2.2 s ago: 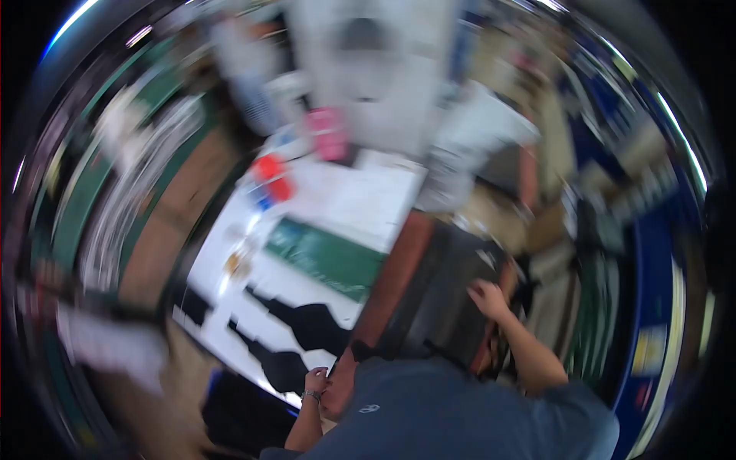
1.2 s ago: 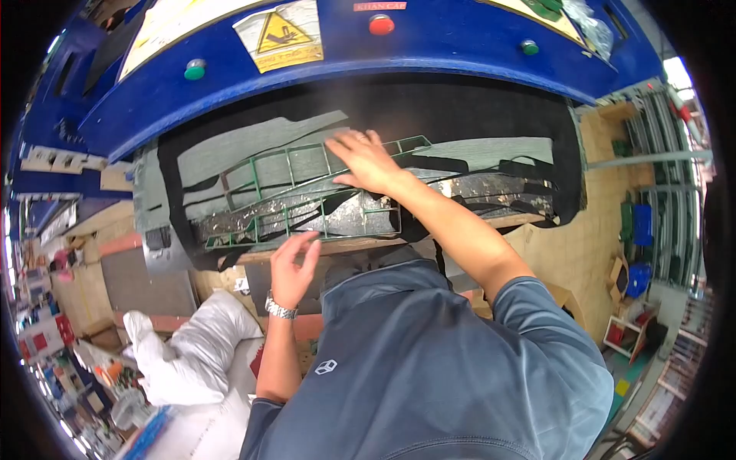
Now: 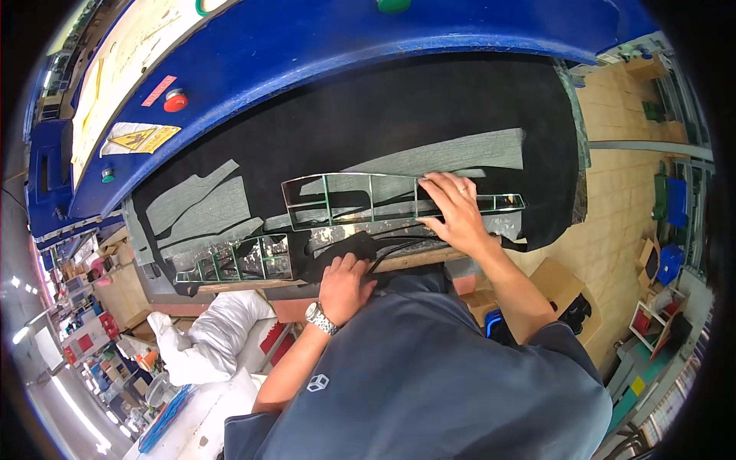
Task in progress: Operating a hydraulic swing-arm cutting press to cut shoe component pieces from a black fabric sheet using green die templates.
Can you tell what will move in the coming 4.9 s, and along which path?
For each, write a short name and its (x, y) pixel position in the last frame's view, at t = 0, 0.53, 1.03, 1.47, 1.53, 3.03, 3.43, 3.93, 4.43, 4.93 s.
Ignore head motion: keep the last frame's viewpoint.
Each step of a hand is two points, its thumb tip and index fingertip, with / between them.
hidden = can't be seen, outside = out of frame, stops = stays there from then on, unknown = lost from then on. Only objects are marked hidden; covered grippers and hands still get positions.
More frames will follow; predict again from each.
green ladder-shaped cutting die: (391, 199) (397, 200) (402, 196) (417, 195) (420, 188) (368, 126) (368, 126) (354, 154) (297, 176) (332, 165)
large black fabric sheet: (357, 132) (357, 132) (357, 132) (357, 132) (357, 132) (343, 156) (349, 178) (327, 188) (328, 199) (328, 199)
left hand: (371, 282)/(368, 263) (401, 160)/(399, 127) (412, 159)/(415, 125) (283, 180)/(280, 165) (250, 194)/(248, 182) (264, 206)/(245, 224) (271, 223)/(250, 235) (270, 219)/(257, 226) (271, 211)/(254, 198) (272, 209)/(258, 200)
right hand: (425, 220)/(425, 181) (422, 238)/(422, 195) (425, 240)/(424, 199) (418, 236)/(417, 193) (419, 227)/(420, 180) (568, 129)/(575, 129) (578, 168)/(583, 170) (495, 147)/(507, 114) (415, 152)/(408, 112) (462, 147)/(466, 122)

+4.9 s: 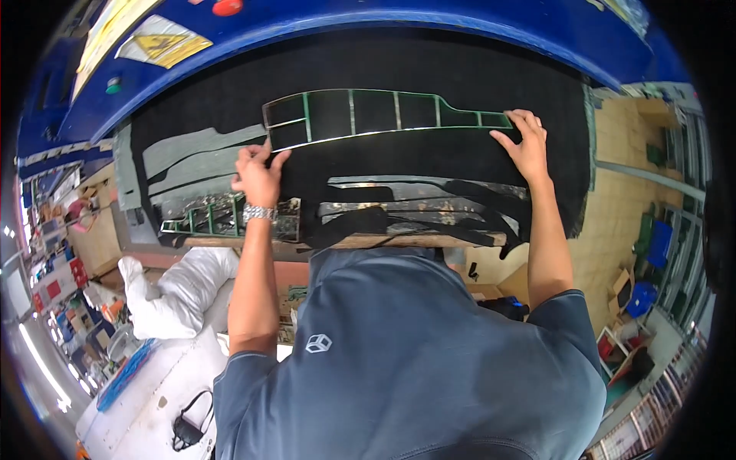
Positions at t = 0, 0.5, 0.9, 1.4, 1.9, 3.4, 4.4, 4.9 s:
green ladder-shaped cutting die: (379, 113) (442, 112) (450, 112) (437, 109) (438, 109) (433, 108) (459, 115) (459, 115)
green ladder-shaped cutting die: (228, 216) (228, 216) (228, 216) (228, 216) (228, 216) (227, 256) (439, 117) (424, 105)
left hand: (285, 154)/(272, 142) (330, 141)/(317, 128) (343, 139)/(330, 124) (350, 140)/(334, 118) (345, 139)/(334, 117) (208, 279)/(202, 233) (405, 138)/(423, 80) (387, 131)/(403, 70)
right hand: (493, 133)/(502, 111) (537, 146)/(544, 139) (543, 147)/(551, 140) (548, 145)/(555, 139) (544, 144)/(553, 137) (456, 136)/(461, 89) (568, 116)/(575, 106) (550, 87)/(557, 72)

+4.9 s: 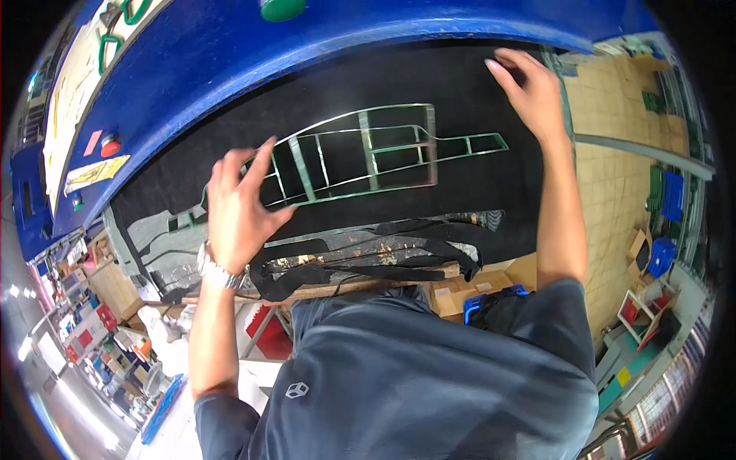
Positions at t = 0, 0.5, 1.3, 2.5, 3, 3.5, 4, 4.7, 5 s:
green ladder-shaped cutting die: (316, 163) (348, 104) (360, 102) (363, 103) (368, 94) stops
sliding press tray with cutting mat: (339, 242) (339, 242) (339, 242) (339, 242) (339, 242) (339, 242) (309, 178) (286, 164) (283, 159)
left hand: (284, 204)/(275, 139) (380, 121)/(375, 65) (230, 152)/(232, 147) (236, 154)/(242, 149) (227, 179)/(221, 164) (271, 265)/(266, 259) (299, 268)/(291, 252) (299, 250)/(289, 238) (297, 247)/(287, 236)
right hand: (486, 79)/(494, 54) (452, 123)/(444, 66) (487, 83)/(496, 77) (497, 106)/(499, 90) (511, 126)/(517, 115) (494, 160)/(502, 145) (335, 114)/(350, 99) (399, 245)/(403, 222) (398, 239)/(404, 215)

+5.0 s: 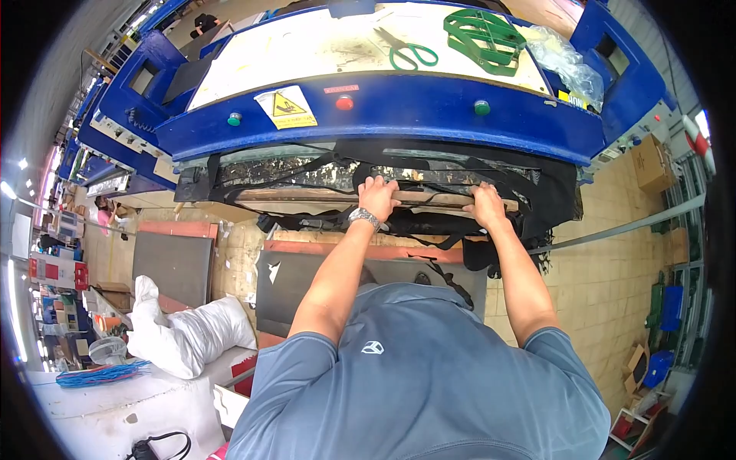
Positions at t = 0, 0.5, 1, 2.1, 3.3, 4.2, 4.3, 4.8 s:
green ladder-shaped cutting die: (458, 125) (458, 125) (449, 146) (451, 196) stops
green ladder-shaped cutting die: (454, 139) (454, 139) (454, 139) (454, 139) (447, 131) (441, 142) (437, 132) hidden
cut black fabric piece: hidden hidden hidden (347, 157) (315, 196) stops
cut black fabric piece: hidden hidden hidden hidden hidden (311, 156) (311, 146) (293, 155)
sliding press tray with cutting mat: (379, 175) (394, 185) (286, 196) stops
left hand: (397, 203)/(395, 190) (395, 210)/(391, 201) (377, 152)/(379, 156) (291, 169)/(290, 174) (447, 135)/(436, 126) (297, 140)/(309, 139) (321, 128)/(335, 133) (305, 173)/(318, 175)
right hand: (467, 211)/(472, 194) (467, 203)/(472, 192) (453, 169)/(456, 167) (427, 153)/(429, 150) (458, 124)/(452, 104) (437, 134)/(424, 114) (418, 129)/(406, 106) (292, 125)/(281, 119)

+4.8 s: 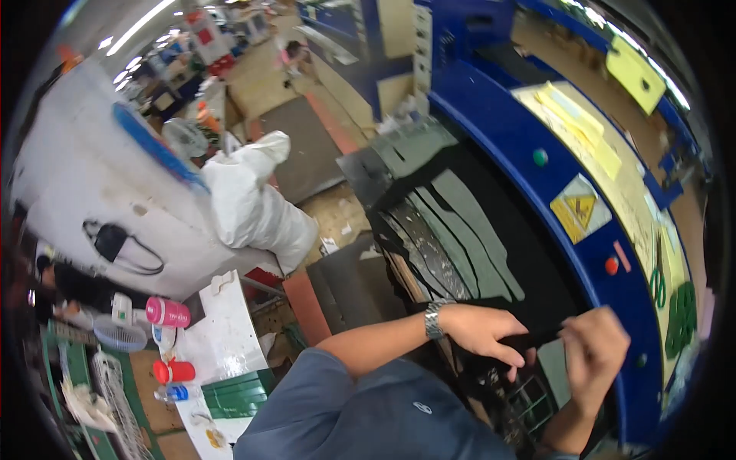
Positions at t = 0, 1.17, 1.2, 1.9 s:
cut black fabric piece: (531, 338) (466, 316) (467, 314) (458, 312)
left hand: (517, 361)/(516, 359) (387, 329)/(382, 319) (386, 327)/(381, 313) (407, 338)/(407, 304)
right hand: (567, 329)/(571, 319) (532, 301)/(542, 295) (531, 300)/(541, 295) (518, 284)/(529, 275)

